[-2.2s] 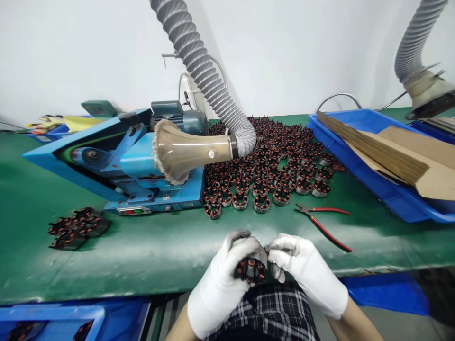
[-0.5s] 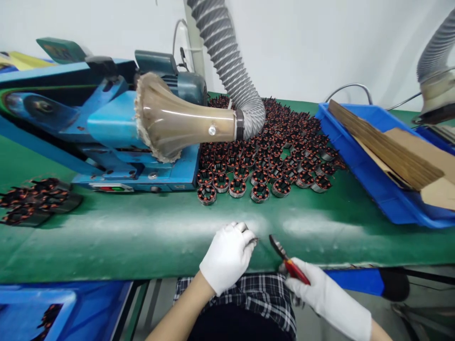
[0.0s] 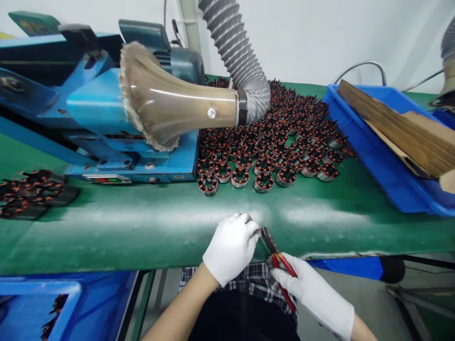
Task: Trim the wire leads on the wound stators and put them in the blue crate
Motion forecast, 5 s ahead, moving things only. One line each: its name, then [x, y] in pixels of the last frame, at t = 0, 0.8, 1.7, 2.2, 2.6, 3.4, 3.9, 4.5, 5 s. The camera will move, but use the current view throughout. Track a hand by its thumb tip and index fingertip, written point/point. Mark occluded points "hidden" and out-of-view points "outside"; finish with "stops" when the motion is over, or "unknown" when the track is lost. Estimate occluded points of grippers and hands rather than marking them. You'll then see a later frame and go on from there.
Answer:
red-handled cutting pliers: [278, 260] [283, 248] [317, 203] hidden hidden [324, 205] stops
copper-wound stator: [248, 232] [225, 212] hidden hidden hidden hidden hidden hidden hidden
copper-wound stator: [57, 193] [57, 193] [57, 193] [100, 209] [128, 219] [244, 223] [252, 225] [250, 221] [249, 220]
left hand: [257, 233]/[257, 234] [237, 218]/[235, 206] [260, 211]/[256, 193] [96, 213]/[72, 197] [121, 227]/[118, 221] [247, 235]/[242, 213] [258, 246]/[259, 200] [254, 229]/[258, 226] [254, 228]/[258, 227]
right hand: [271, 270]/[271, 274] [277, 238]/[265, 235] [316, 204]/[319, 201] unknown

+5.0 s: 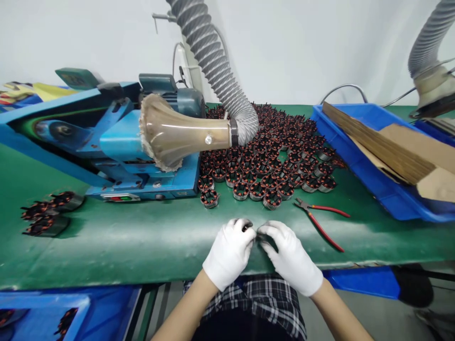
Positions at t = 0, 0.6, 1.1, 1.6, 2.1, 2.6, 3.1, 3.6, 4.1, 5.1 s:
red-handled cutting pliers: [317, 215] [317, 215] [317, 215] [317, 215] [317, 215] [317, 215] [317, 215] [318, 221] [278, 261] [309, 234]
copper-wound stator: [247, 232] [244, 237] [243, 243] [244, 240] [239, 236] [240, 239] [236, 238] [252, 232] [251, 233] [223, 221]
left hand: [250, 239]/[254, 238] [249, 246]/[250, 223] [246, 251]/[252, 230] [246, 251]/[253, 238] [243, 242]/[246, 232] [237, 239]/[244, 221] [240, 250]/[244, 225] [256, 231]/[255, 234] [256, 231]/[255, 232] [232, 229]/[235, 222]
right hand: [267, 240]/[261, 231] [258, 234]/[252, 231] [258, 233]/[262, 245] [257, 231]/[260, 238] [252, 230]/[255, 237] [248, 225]/[248, 236] [291, 223]/[282, 225] [311, 222]/[315, 217] [272, 268]/[274, 271] [309, 217]/[303, 216]

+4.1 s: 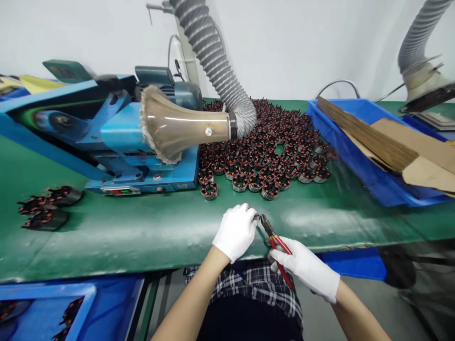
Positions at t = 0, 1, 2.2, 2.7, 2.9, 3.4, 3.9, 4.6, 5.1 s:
red-handled cutting pliers: [276, 245] [305, 220] [323, 204] stops
copper-wound stator: [250, 221] [223, 210] hidden hidden hidden hidden hidden hidden hidden
copper-wound stator: [46, 220] [46, 220] [46, 220] [46, 220] [46, 220] [161, 225] [252, 225] [246, 228] [246, 230]
left hand: [255, 219]/[254, 221] [233, 218]/[235, 212] [234, 213]/[237, 202] [218, 228]/[213, 214] [130, 223]/[111, 210] [162, 229]/[161, 226] [250, 241]/[244, 208] [250, 236]/[241, 210] [251, 238]/[247, 219]
right hand: [270, 252]/[273, 255] [304, 204]/[299, 205] unknown

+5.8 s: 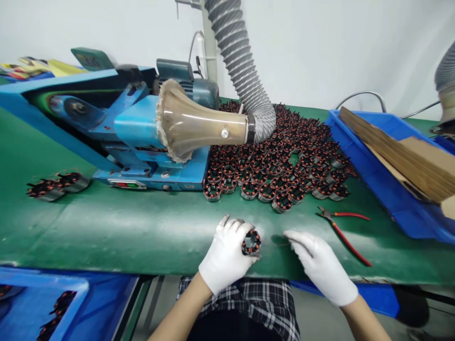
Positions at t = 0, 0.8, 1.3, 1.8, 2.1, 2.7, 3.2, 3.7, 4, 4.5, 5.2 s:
copper-wound stator: [250, 242] [258, 240] [257, 238] [255, 238] [254, 238] [249, 242] [257, 256] [258, 250] [256, 257] [256, 250] [257, 240]
left hand: [257, 256]/[253, 232] [264, 248]/[265, 242] [262, 244]/[264, 244] [263, 245]/[264, 248] [262, 246]/[265, 245] [255, 261]/[256, 229] [254, 261]/[272, 236] [259, 267]/[271, 234] [260, 263]/[270, 242] [250, 251]/[268, 239] [265, 251]/[270, 240]
right hand: [296, 243]/[282, 238] [268, 240]/[274, 255] [278, 242]/[276, 233] [305, 237]/[302, 233] [274, 246]/[267, 247] [278, 240]/[264, 236] [284, 250]/[291, 264] [286, 248]/[280, 248] [285, 252]/[290, 268] [269, 242]/[270, 256] [326, 223]/[340, 208]

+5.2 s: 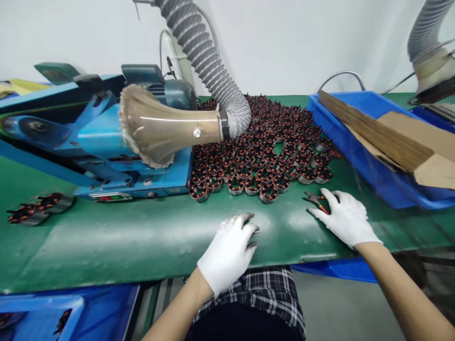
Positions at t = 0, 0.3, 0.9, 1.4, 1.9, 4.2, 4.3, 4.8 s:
red-handled cutting pliers: [323, 207] [329, 218] [274, 261] [276, 262] [269, 253] [315, 205] stops
copper-wound stator: [247, 233] [250, 235] [248, 237] [249, 237] [213, 229] hidden hidden hidden
copper-wound stator: [55, 203] [55, 203] [55, 203] [55, 203] [55, 203] [108, 227] [155, 233] [231, 238]
left hand: [253, 243]/[257, 232] [253, 236]/[256, 240] [253, 236]/[254, 240] [254, 237]/[256, 241] [219, 225]/[220, 212] [105, 230]/[101, 229] [152, 240]/[150, 233] [233, 245]/[227, 219]
right hand: [314, 207]/[325, 191] [316, 218]/[317, 214] [267, 263]/[266, 267] [263, 255]/[259, 252] [274, 237]/[264, 236] [252, 229]/[249, 225] [242, 228]/[240, 219] [233, 225]/[238, 224]

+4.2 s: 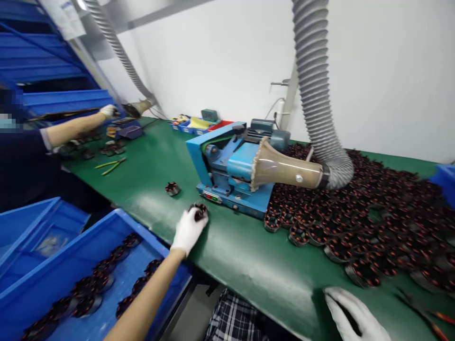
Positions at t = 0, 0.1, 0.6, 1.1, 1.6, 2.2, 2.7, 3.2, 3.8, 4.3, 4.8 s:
copper-wound stator: [199, 212] [225, 233] [307, 279] [302, 278] [314, 284] [319, 280] [319, 280] [320, 281] [312, 287] [338, 308] [338, 308]
left hand: [206, 216]/[204, 214] [227, 241]/[228, 234] [297, 296]/[300, 264] [296, 333]/[290, 252] [307, 299]/[318, 275] [310, 294]/[312, 295] [310, 292]/[313, 294] [309, 292]/[312, 293] [297, 303]/[300, 268] [304, 312]/[323, 296] [315, 320]/[324, 297]
right hand: [327, 294]/[320, 286] [318, 285]/[312, 271] [311, 275]/[315, 277] [303, 306]/[300, 264] [315, 303]/[302, 277] [334, 289]/[336, 307] [344, 294]/[336, 296] [323, 295]/[315, 296] [334, 297]/[311, 286] [336, 299]/[341, 322] [340, 305]/[333, 305]

